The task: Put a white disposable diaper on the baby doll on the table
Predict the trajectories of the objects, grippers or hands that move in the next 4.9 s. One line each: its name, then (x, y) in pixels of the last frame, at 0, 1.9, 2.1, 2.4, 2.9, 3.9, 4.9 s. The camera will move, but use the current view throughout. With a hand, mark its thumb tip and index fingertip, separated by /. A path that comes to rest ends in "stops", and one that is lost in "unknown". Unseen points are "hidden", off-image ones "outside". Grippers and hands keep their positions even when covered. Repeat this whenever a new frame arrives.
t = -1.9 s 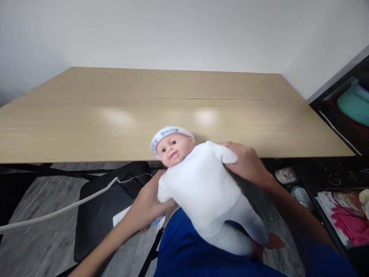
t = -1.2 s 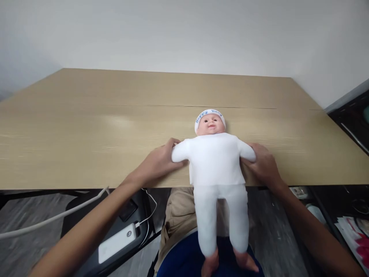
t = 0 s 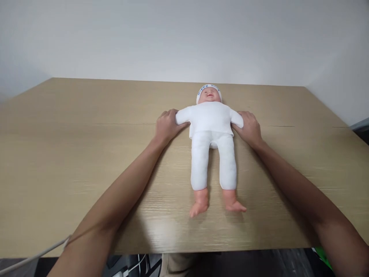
baby doll in white outfit: (212, 129) (214, 122) (214, 122) (214, 122) (214, 122) (214, 122) (210, 117)
white disposable diaper: hidden (239, 265) (241, 273) outside (228, 263) (218, 223) (224, 238)
left hand: (188, 123)/(179, 116) (222, 243)/(220, 240) (241, 254)/(239, 248) outside outside/(225, 254) (172, 210)/(187, 195) (230, 154)/(246, 149)

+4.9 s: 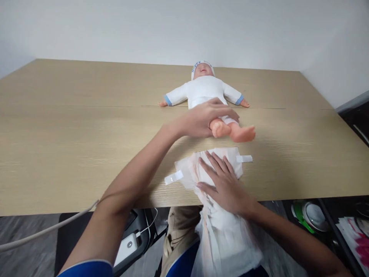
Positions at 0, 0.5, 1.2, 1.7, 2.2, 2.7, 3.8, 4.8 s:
baby doll in white outfit: (206, 96) (220, 89) (204, 91) (207, 99) (205, 100) (204, 116) stops
white disposable diaper: (218, 199) (209, 152) (206, 134) (208, 133) (208, 133) (208, 135) (204, 113) (205, 132)
left hand: (223, 128)/(237, 123) (231, 99)/(236, 89) (226, 115)/(228, 100) (198, 141)/(200, 131) (179, 148)/(195, 144) (198, 153)/(196, 144) (199, 89)/(188, 101) (224, 120)/(221, 115)
right hand: (198, 184)/(197, 160) (192, 134)/(195, 119) (218, 121)/(223, 114) (234, 132)/(223, 127) (235, 138)/(224, 139) (221, 152)/(221, 138) unknown

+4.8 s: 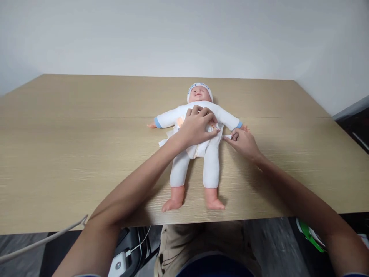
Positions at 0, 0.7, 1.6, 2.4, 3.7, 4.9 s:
left hand: (218, 131)/(215, 126) (214, 132)/(215, 121) (167, 136)/(165, 132) (167, 128)/(157, 139) (187, 123)/(183, 125) (194, 156)/(193, 155)
right hand: (224, 137)/(231, 140) (211, 122)/(215, 128) (213, 126)/(204, 111) (175, 133)/(181, 140) (190, 120)/(195, 118) (206, 159)/(204, 158)

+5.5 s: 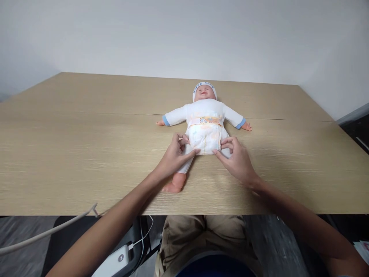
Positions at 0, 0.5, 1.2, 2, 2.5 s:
left hand: (198, 149)/(187, 142) (204, 150)/(202, 145) (201, 148)/(202, 146) (187, 132)/(183, 131) (202, 121)/(194, 120)
right hand: (214, 150)/(222, 148) (210, 152)/(214, 155) (212, 150)/(211, 149) (228, 138)/(229, 143) (214, 121)/(221, 124)

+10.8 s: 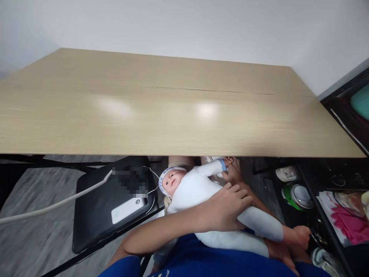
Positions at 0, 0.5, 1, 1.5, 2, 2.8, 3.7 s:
baby doll in white outfit: (214, 208) (215, 207) (215, 207) (212, 209) (209, 212) (216, 152) (209, 103)
left hand: (248, 226)/(248, 211) (247, 227)/(247, 209) (248, 223)/(248, 208) (251, 229)/(257, 207) (180, 225)/(175, 215) (185, 146)/(183, 132) (188, 95)/(178, 88)

